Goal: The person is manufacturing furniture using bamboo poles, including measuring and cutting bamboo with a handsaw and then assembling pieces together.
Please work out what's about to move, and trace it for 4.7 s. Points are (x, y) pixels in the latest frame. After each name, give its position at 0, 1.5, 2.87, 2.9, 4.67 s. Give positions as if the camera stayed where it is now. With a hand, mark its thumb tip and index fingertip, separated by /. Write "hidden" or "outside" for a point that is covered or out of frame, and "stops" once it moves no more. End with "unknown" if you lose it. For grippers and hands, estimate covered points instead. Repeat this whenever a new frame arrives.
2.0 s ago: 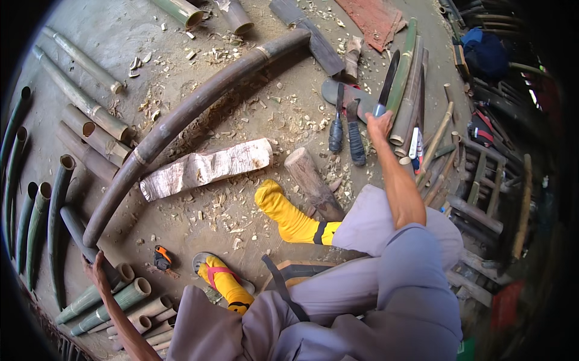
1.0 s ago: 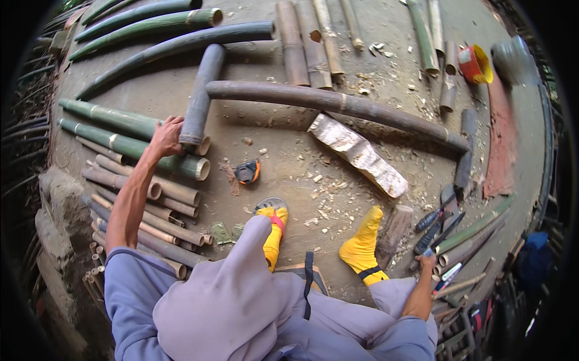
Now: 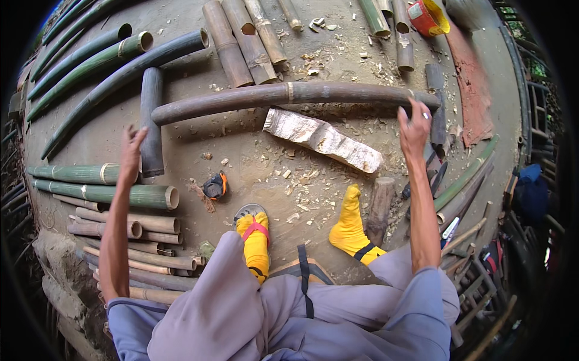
dark bamboo frame with two crosspieces: (294, 92) (366, 108) (413, 220) (412, 218) hidden
left hand: (144, 130)/(133, 124) (154, 164)/(152, 152) (382, 207)/(379, 194) (380, 206)/(376, 195) (274, 200)/(272, 192)
right hand: (402, 110)/(411, 100) (390, 124)/(378, 98) (364, 224)/(397, 203) (358, 225)/(392, 204) (370, 236)/(378, 227)

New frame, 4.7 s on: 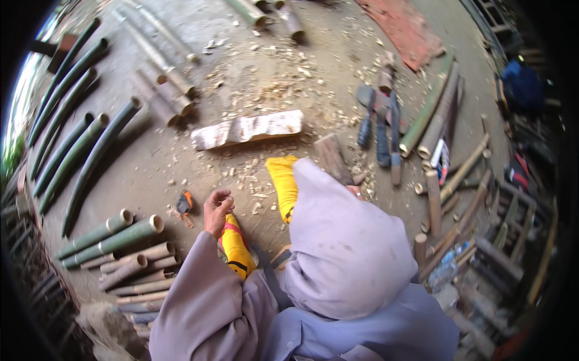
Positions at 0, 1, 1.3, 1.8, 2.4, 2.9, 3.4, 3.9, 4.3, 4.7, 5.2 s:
machete with grey handle: (395, 134) (395, 134) (395, 134) (395, 134) (395, 134) (395, 134) (395, 134) (395, 134) (395, 134) (396, 124) (397, 121)
long green and tan bamboo pole: (152, 51) (152, 51) (152, 51) (147, 61) (144, 65) outside outside (238, 54) (230, 64) stops
short brown bamboo tube with hole: (167, 89) (167, 89) (167, 89) (167, 89) (167, 89) (167, 89) (165, 86) (162, 102) (135, 150) (151, 201) (169, 210)
left hand: (231, 199)/(230, 193) (216, 198)/(212, 195) (217, 199)/(214, 196) (215, 203)/(214, 200) (191, 130)/(190, 114) (243, 142)/(228, 115) (197, 109)/(175, 103) (160, 126)/(153, 118) (126, 178)/(107, 173) (150, 217)/(126, 210) (175, 225)/(147, 213)
right hand: (340, 199)/(341, 186) (243, 117)/(234, 103) (194, 118)/(190, 102) (181, 88)/(186, 81) (219, 149)/(213, 128) (235, 71)/(248, 46) (271, 51)/(281, 37) (246, 82)/(251, 72) (353, 112)/(364, 95) (391, 155)/(402, 143) (395, 152)/(405, 142)

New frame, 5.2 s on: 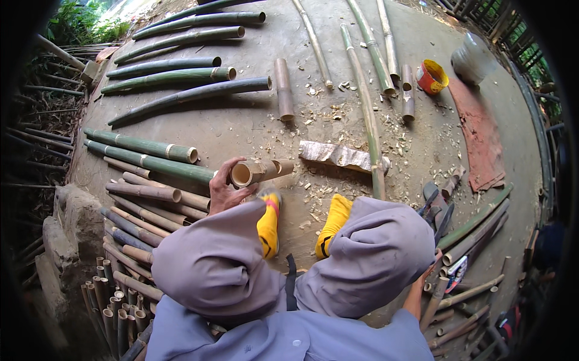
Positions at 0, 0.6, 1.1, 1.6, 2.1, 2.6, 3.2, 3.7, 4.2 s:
machete with grey handle: (443, 227) (406, 158) (267, 172) (268, 173) (266, 163) (289, 138) (270, 174) (272, 171) (282, 150)
short brown bamboo tube with hole: (261, 171) (260, 194) (267, 196) (264, 196) (261, 199) (261, 194) (265, 196) (262, 197) (265, 193)
left hand: (256, 185)/(242, 159) (266, 213)/(254, 186) (270, 222)/(257, 193) (273, 218)/(259, 191) (270, 220)/(257, 191) (271, 218)/(259, 191) (276, 217)/(264, 189) (275, 215)/(262, 188) (271, 216)/(260, 190)
right hand: (427, 251)/(439, 248) (369, 230)/(388, 207) (277, 225)/(292, 207) (280, 224)/(293, 210) (278, 223)/(293, 207) (275, 225)/(294, 208) (285, 223)/(299, 212) (283, 223)/(298, 214) (277, 225)/(292, 210)

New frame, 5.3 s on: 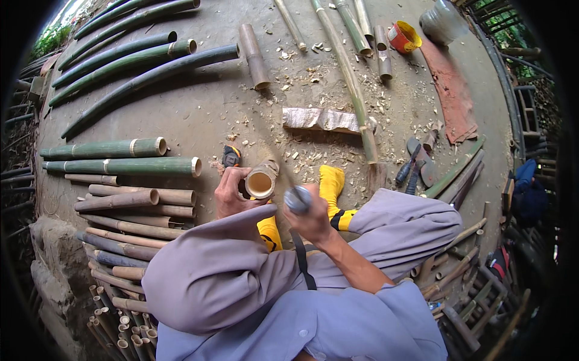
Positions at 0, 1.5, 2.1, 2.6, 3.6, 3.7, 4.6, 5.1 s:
machete with grey handle: (277, 158) (262, 145) (307, 103) (267, 112) (270, 158) (270, 137) (282, 141) (382, 113)
short brown bamboo tube with hole: (262, 178) (262, 180) (259, 182) (264, 184) (256, 188) (255, 182) (254, 172) (257, 163)
left hand: (267, 191)/(249, 175) (274, 197)/(251, 175) (271, 203)/(248, 178) (273, 208)/(253, 177) (267, 204)/(242, 183) (267, 198)/(240, 182) (266, 180)/(242, 159) (250, 157)/(258, 151)
right hand: (286, 206)/(295, 192) (286, 208)/(296, 194) (290, 203)/(302, 190) (288, 205)/(299, 193) (295, 210)/(302, 197) (287, 211)/(297, 197) (290, 200)/(301, 189) (363, 165)/(368, 161)

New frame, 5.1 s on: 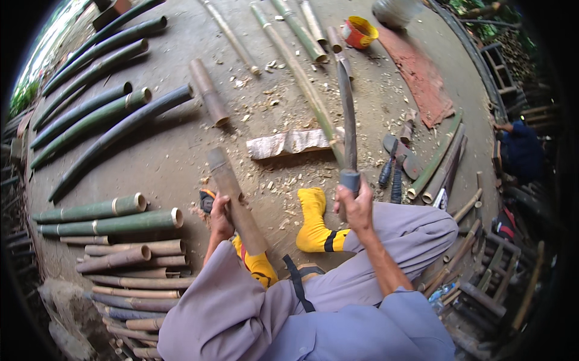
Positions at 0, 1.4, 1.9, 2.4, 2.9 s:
machete with grey handle: (348, 126) (402, 94) (401, 99) stops
long green and tan bamboo pole: (305, 88) (305, 88) (304, 86) (329, 88) (407, 90)
short brown bamboo tube with hole: (235, 200) (247, 210) (270, 193) (289, 172) (297, 165)
left hand: (226, 198)/(233, 188) (249, 196)/(247, 198) (274, 180)/(269, 178) (297, 160)/(285, 161) (323, 150)/(312, 124)
right hand: (339, 186)/(344, 179) (389, 105)/(400, 102) (332, 147)/(339, 132) (345, 179)/(350, 165) (348, 173)/(358, 164)

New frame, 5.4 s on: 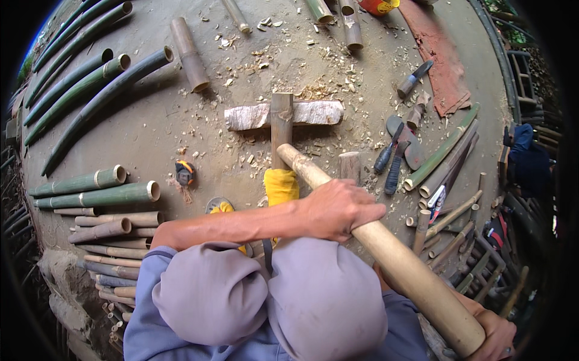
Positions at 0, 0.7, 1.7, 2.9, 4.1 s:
long green and tan bamboo pole: (385, 244) (448, 42) (253, 348) (352, 289) (198, 17)
short brown bamboo tube with hole: (281, 133) (281, 133) (281, 133) (235, 177) hidden
left hand: (356, 228)/(368, 214) (326, 142)/(334, 111) (177, 202)/(164, 152) (217, 205)/(216, 196) (42, 92)/(46, 65)

